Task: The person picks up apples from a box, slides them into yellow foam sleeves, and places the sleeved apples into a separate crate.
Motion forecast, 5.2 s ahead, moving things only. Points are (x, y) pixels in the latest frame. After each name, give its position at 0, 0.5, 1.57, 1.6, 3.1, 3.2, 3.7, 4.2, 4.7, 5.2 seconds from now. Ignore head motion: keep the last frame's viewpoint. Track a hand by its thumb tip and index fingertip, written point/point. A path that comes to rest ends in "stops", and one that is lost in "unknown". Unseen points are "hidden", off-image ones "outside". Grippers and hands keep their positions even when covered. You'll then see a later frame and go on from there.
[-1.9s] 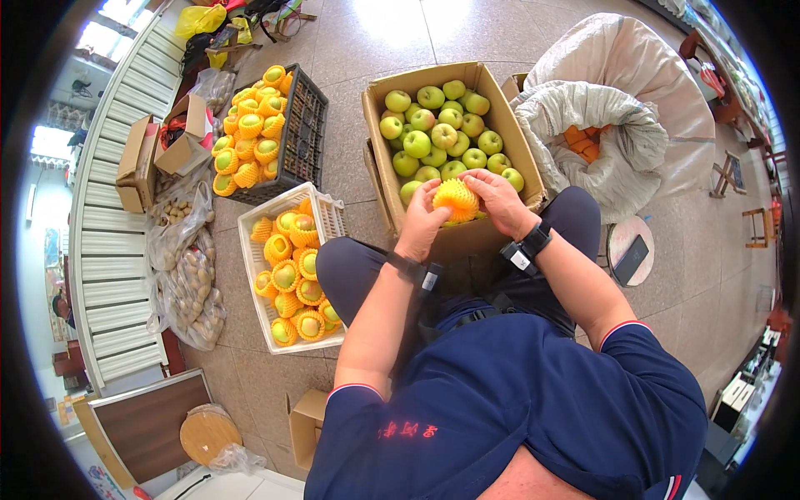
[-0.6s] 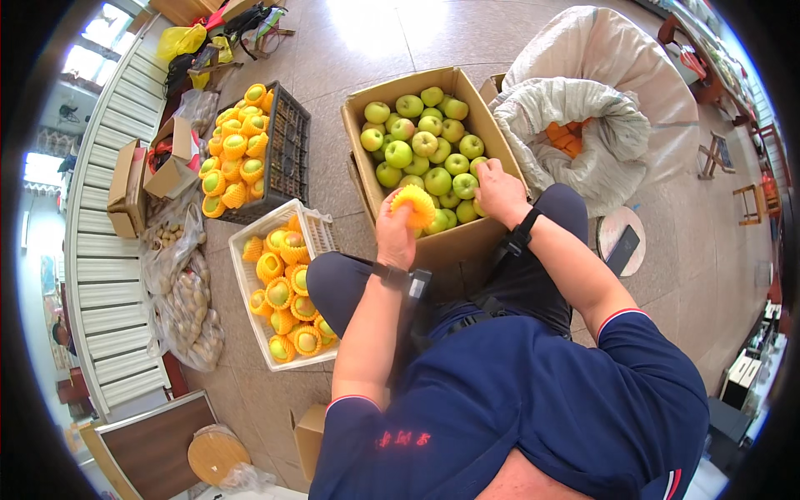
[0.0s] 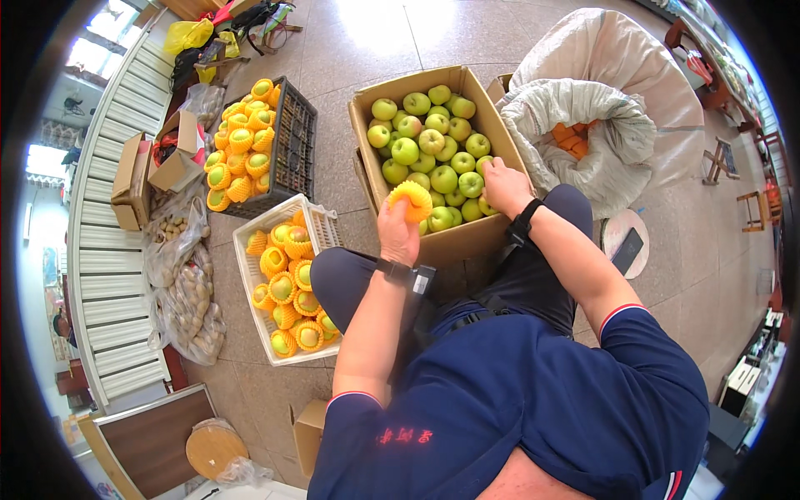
yellow foam sleeve: (410, 200) (418, 200) (412, 201) (412, 202) (416, 197) (415, 197) (416, 196) (423, 199) (427, 194) (430, 195)
green apple: (444, 179) (447, 178) (444, 190) (446, 190) (439, 195) (437, 195) (438, 197) (439, 198) (437, 197) (432, 194)
left hand: (403, 191)/(404, 181) (410, 189)/(408, 181) (407, 191)/(404, 183) (407, 191)/(404, 182) (424, 199)/(410, 180) (422, 199)/(408, 179) (426, 199)/(410, 177) (417, 195)/(414, 178) (439, 197)/(429, 179) (427, 192)/(425, 177)
right hand: (487, 187)/(490, 170) (443, 177)/(446, 162) (448, 195)/(445, 172) (449, 196)/(446, 172) (437, 205)/(445, 171) (437, 207)/(442, 172) (438, 211)/(437, 178) (439, 210)/(437, 176) (439, 211)/(439, 168) (452, 194)/(453, 183)

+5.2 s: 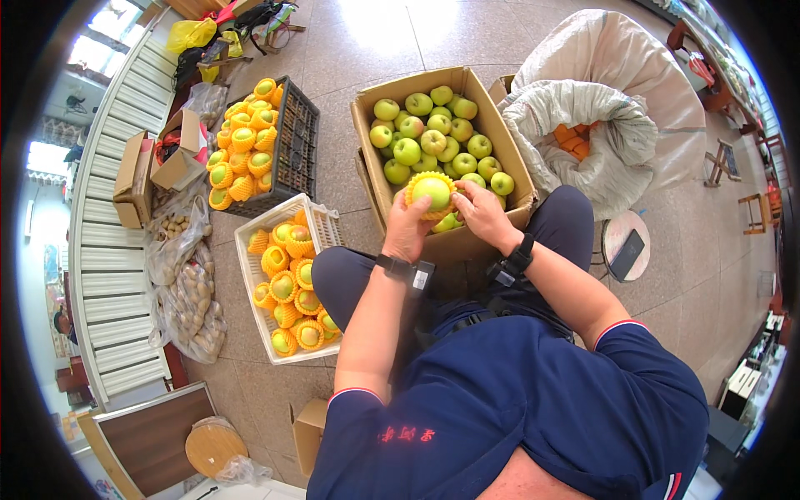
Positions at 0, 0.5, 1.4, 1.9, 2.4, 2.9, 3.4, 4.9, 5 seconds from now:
yellow foam sleeve: (430, 196) (432, 196) (434, 199) (437, 196) (436, 204) (321, 204) (254, 268) (254, 271) (234, 281)
green apple: (431, 195) (432, 196) (434, 201) (440, 195) (432, 207) (314, 210) (253, 269) (254, 270) (234, 279)
left hand: (427, 193)/(425, 178) (436, 201)/(417, 176) (446, 201)/(429, 173) (451, 211)/(420, 172) (446, 216)/(423, 174) (352, 209)/(316, 185) (271, 262)/(246, 265) (261, 271)/(251, 268) (259, 262)/(251, 261)
right hand: (452, 195)/(453, 184) (456, 197)/(457, 184) (441, 213)/(446, 168) (452, 204)/(449, 165) (455, 214)/(433, 170) (452, 211)/(449, 177) (450, 217)/(448, 192) (440, 222)/(445, 201) (435, 222)/(441, 204)

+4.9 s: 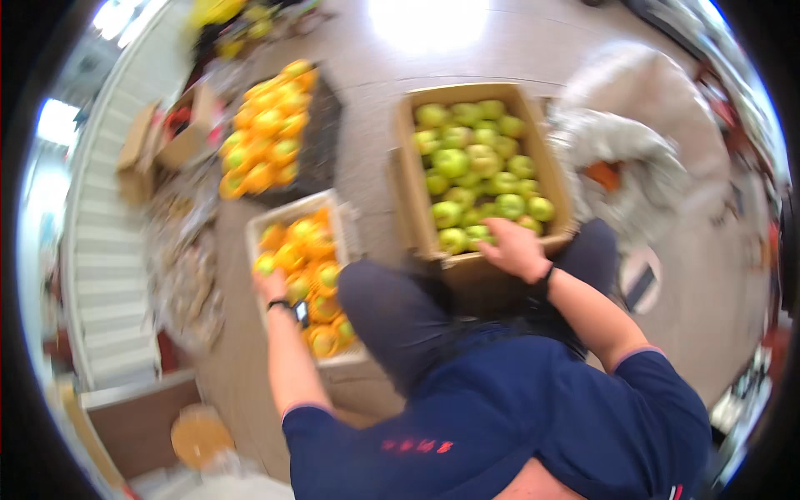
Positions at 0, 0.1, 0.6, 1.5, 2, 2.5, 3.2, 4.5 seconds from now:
yellow foam sleeve: (265, 265) (242, 274) (266, 270) stops
green apple: (265, 265) (242, 273) (264, 269) stops
yellow foam sleeve: hidden hidden hidden hidden hidden hidden (624, 180) (487, 210)
left hand: (271, 265)/(260, 261) (270, 256)/(261, 253) (336, 183)/(339, 175) (472, 224)/(466, 214) (473, 225)/(467, 216) (474, 226)/(468, 217) (474, 225)/(469, 217) (477, 222)/(471, 207)
right hand: (477, 241)/(483, 220) (473, 241)/(479, 222) (480, 240)/(485, 225) (603, 180)/(599, 177) (608, 204)/(608, 205) (607, 199)/(608, 193) (627, 181)/(635, 180) (494, 233)/(500, 216)

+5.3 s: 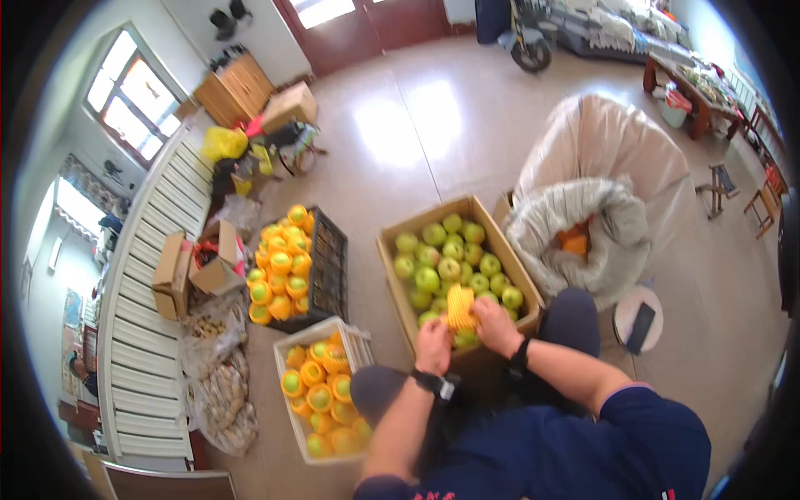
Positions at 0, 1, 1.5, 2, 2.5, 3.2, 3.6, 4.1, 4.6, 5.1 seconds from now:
yellow foam sleeve: (461, 307) (461, 317) (464, 311) (463, 311) (457, 317) (461, 322) (465, 320) (467, 325) (453, 318) (456, 323)
left hand: (444, 318)/(444, 314) (438, 310)/(440, 306) (460, 317)/(451, 300) (455, 314)/(452, 308) (456, 318)/(447, 305) (453, 323)/(450, 302) (455, 325)/(450, 300) (458, 326)/(458, 303) (445, 318)/(448, 304) (454, 319)/(452, 302)
right hand: (479, 317)/(474, 309) (474, 299)/(466, 299) (466, 298)/(460, 299) (472, 309)/(472, 279) (470, 313)/(462, 299) (467, 313)/(466, 310) (470, 300)/(470, 302) (460, 305)/(463, 300) (465, 310)/(466, 308) (463, 311)/(462, 312)

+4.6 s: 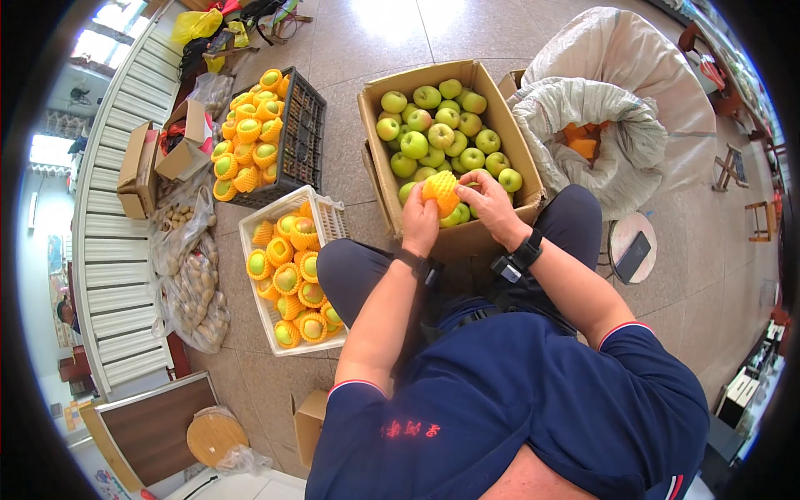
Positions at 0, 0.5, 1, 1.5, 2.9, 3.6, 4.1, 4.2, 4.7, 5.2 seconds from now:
green apple: hidden hidden hidden hidden (479, 181) (479, 181) (477, 179) (477, 181) (464, 180) (454, 190)
left hand: (432, 193)/(437, 177) (442, 195)/(442, 175) (446, 191)/(443, 173) (432, 180)/(429, 169) (417, 179)/(423, 175) (415, 179)/(420, 177) (417, 177)/(421, 175) (418, 177)/(421, 175) (423, 178)/(422, 176) (431, 183)/(428, 177)
right hand: (456, 186)/(457, 185) (454, 187)/(453, 188) (459, 178)/(455, 180) (448, 190)/(456, 173) (493, 167)/(495, 157) (492, 167)/(492, 158) (481, 183)/(473, 173) (481, 186)/(473, 173) (462, 191)/(463, 164) (453, 200)/(452, 173)

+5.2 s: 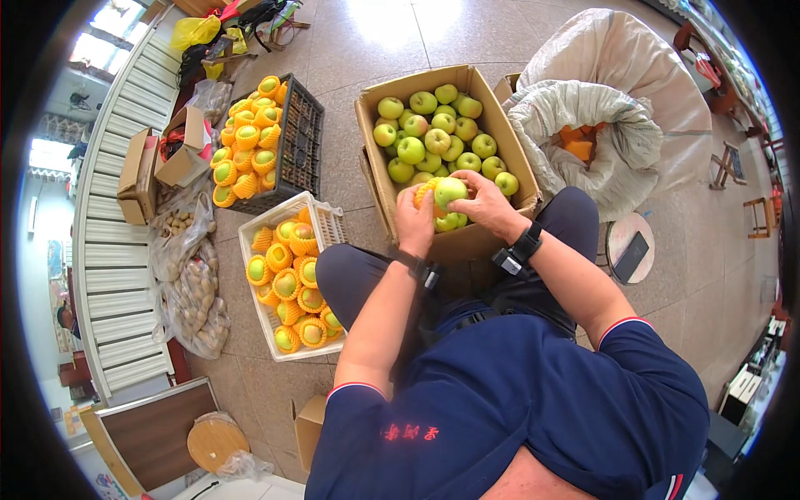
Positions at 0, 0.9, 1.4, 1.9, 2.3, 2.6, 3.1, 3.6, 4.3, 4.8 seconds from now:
green apple: (450, 194) (442, 201) (440, 202) (441, 202) (439, 201) (434, 202) hidden hidden (430, 198) (431, 200)

